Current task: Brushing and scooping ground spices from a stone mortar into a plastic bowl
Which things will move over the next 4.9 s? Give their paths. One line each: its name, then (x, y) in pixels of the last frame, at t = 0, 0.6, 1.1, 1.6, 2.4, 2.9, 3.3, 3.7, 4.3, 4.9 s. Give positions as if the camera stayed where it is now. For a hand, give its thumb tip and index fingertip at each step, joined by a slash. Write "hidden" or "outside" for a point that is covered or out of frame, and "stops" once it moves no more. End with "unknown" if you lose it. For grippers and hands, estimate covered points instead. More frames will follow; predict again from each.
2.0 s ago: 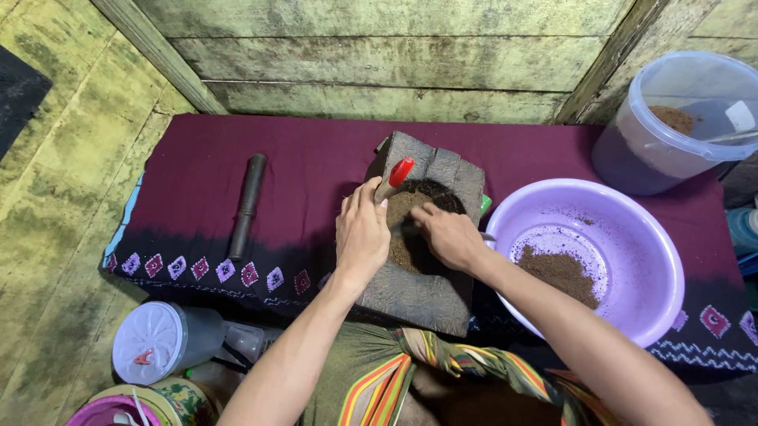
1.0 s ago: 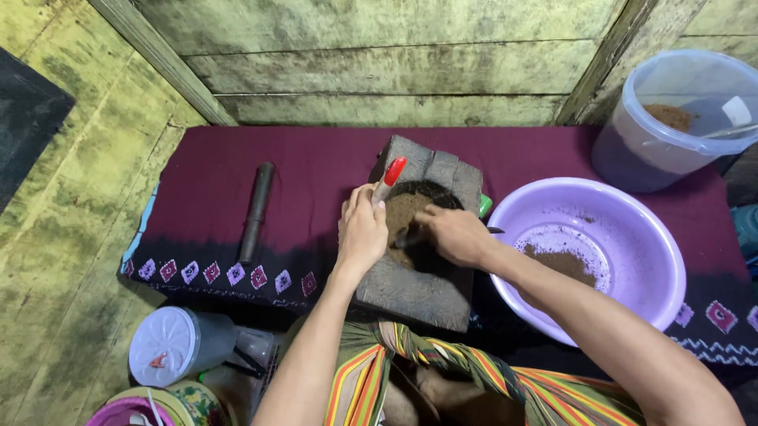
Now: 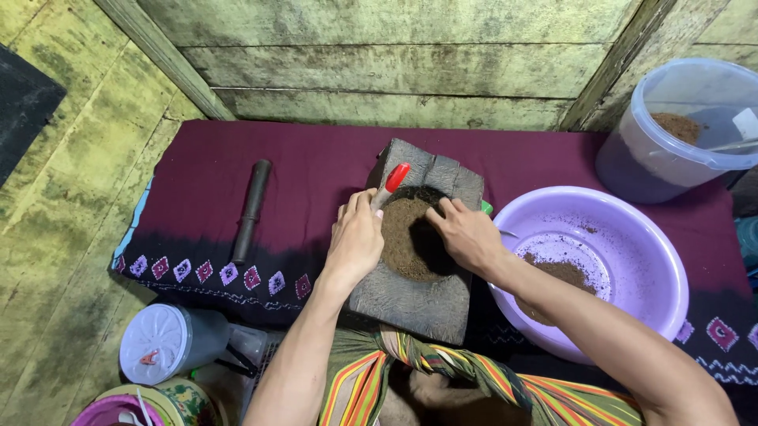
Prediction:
wooden paintbrush with red tip: (380, 198) (383, 195) (382, 196) (383, 197) (380, 197) (381, 198) (381, 197) (380, 198) (386, 228) (467, 229)
metal spoon: (476, 226) (447, 236) (405, 236) (454, 223) (482, 233) (478, 240) (473, 243) (475, 239) (441, 240) (523, 225)
left hand: (377, 213)/(374, 196) (376, 212)/(373, 198) (374, 215)/(374, 200) (375, 216)/(374, 200) (374, 216)/(372, 202) (374, 217)/(373, 205) (374, 216)/(373, 203) (375, 216)/(375, 203) (404, 234)/(407, 224) (445, 250)/(450, 239)
right hand: (448, 223)/(436, 214) (431, 230)/(425, 230) (408, 234)/(406, 231) (438, 216)/(431, 217) (452, 229)/(446, 230) (450, 237)/(441, 243) (452, 246)/(449, 252) (458, 255)/(457, 251) (454, 253)/(455, 250) (521, 234)/(522, 235)

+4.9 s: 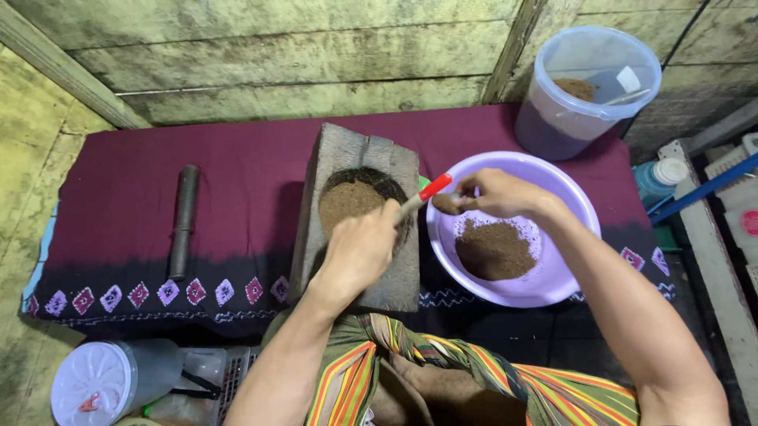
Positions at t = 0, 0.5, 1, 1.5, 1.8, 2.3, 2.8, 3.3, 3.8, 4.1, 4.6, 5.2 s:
wooden paintbrush with red tip: (409, 208) (415, 187) (351, 189) (288, 200) (302, 181) (308, 189) (309, 187) (315, 188) stops
metal spoon: (462, 199) (554, 213) (467, 180) (406, 200) hidden hidden hidden (371, 200) (370, 237) (359, 203) (379, 228) (391, 233)
left hand: (391, 232)/(394, 220) (424, 197)/(425, 193) (370, 183)/(363, 180) (314, 192)/(309, 174) (301, 197)/(315, 183) (307, 199)/(313, 185) (309, 198)/(314, 189) (310, 203)/(317, 191) (309, 207)/(315, 195) stops
right hand: (460, 207)/(462, 208) (526, 214)/(516, 203) (472, 184)/(470, 176) (403, 209)/(400, 203) (400, 217)/(397, 214) (395, 215)/(392, 211) (377, 209)/(372, 204) (376, 200)/(376, 197) (383, 231)/(368, 225) (367, 204)/(368, 199) (381, 222)/(363, 221) (378, 233)/(370, 234)

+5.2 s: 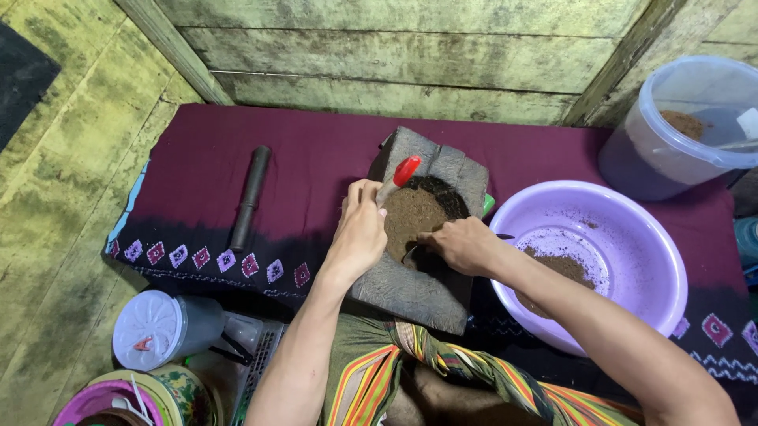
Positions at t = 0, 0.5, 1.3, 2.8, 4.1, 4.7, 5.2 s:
metal spoon: (450, 243) (445, 199) (444, 208) (456, 206) (442, 212) (446, 212) (451, 229)
right hand: (438, 241)/(427, 239) (435, 192)/(423, 180) (426, 202)/(419, 196) (444, 202)/(437, 194) (432, 211)/(417, 199) (438, 208)/(424, 197) (444, 224)/(427, 217)

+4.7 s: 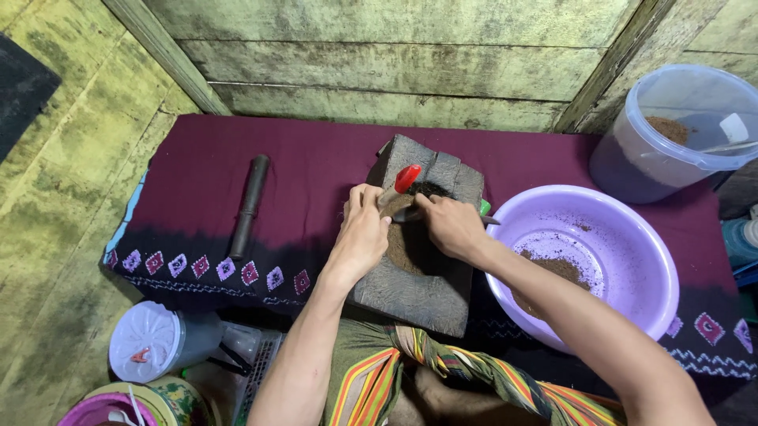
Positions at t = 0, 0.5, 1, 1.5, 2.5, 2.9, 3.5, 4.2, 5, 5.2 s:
metal spoon: (442, 217) (448, 233) (457, 233) (430, 225) (471, 233) (453, 223) (452, 226) (456, 233) (479, 232) (481, 212)
right hand: (435, 213)/(420, 203) (440, 228)/(424, 223) (445, 236)/(418, 228) (422, 223)/(409, 215) (458, 239)/(439, 232) (442, 223)/(426, 212) (440, 222)/(424, 211) (431, 231)/(412, 223) (458, 237)/(444, 233) (455, 207)/(451, 201)

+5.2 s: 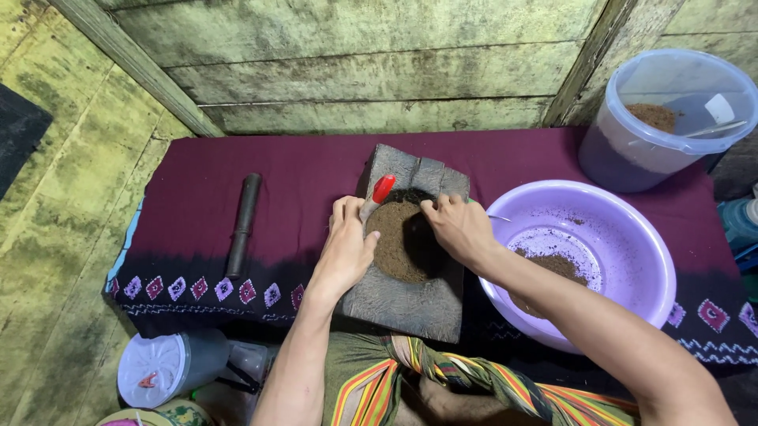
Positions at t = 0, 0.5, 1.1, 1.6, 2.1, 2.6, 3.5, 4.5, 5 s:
wooden paintbrush with red tip: (367, 209) (370, 208) (368, 210) (369, 209) (367, 209) (356, 209) (387, 253) (416, 224) (482, 275)
metal spoon: (467, 215) (471, 244) (476, 230) (467, 238) (464, 236) (465, 227) (449, 228) (501, 244) (563, 262)
left hand: (375, 235)/(368, 214) (375, 237)/(369, 217) (373, 237)/(367, 217) (373, 237)/(367, 215) (373, 237)/(367, 215) (358, 222)/(361, 209) (399, 274)/(404, 261) (412, 244)/(410, 232) (485, 294)/(491, 258)
right hand: (441, 213)/(437, 206) (448, 252)/(449, 250) (445, 239)/(436, 235) (448, 247)/(455, 253) (449, 250)/(455, 253) (443, 255)/(455, 250) (443, 250)/(444, 248) (501, 248)/(499, 246) (575, 270)/(571, 257)

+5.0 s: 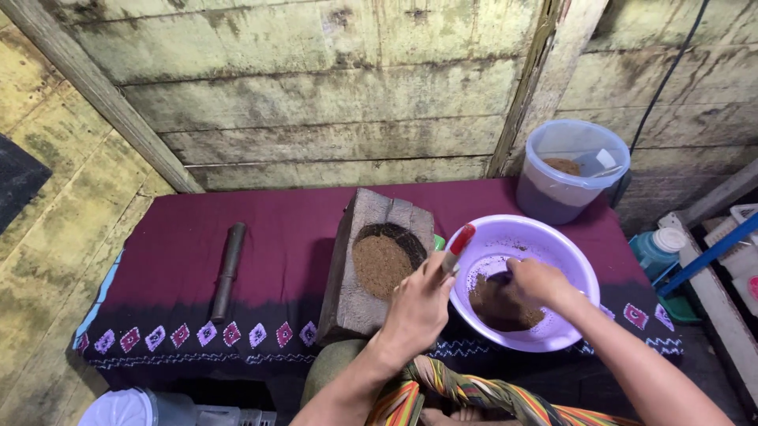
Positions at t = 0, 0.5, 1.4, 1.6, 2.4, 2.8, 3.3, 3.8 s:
wooden paintbrush with red tip: (447, 263) (431, 256) (368, 254) (363, 249) (342, 252) (357, 253) (346, 237) (332, 240)
metal spoon: (512, 277) (494, 243) (428, 256) (427, 254) (412, 258) (409, 253) (405, 246) (389, 239)
left hand: (450, 278)/(451, 248) (432, 276)/(435, 260) (379, 263)/(379, 253) (377, 252)/(374, 244) (357, 255)/(356, 240) (375, 253)/(366, 242) (354, 238)/(353, 231) (336, 252)/(336, 243)
right hand: (521, 282)/(517, 273) (515, 251)/(506, 238) (439, 262)/(439, 260) (440, 261)/(440, 260) (419, 259)/(431, 259) (428, 269)/(431, 274) (416, 259)/(414, 248) (396, 243)/(389, 237)

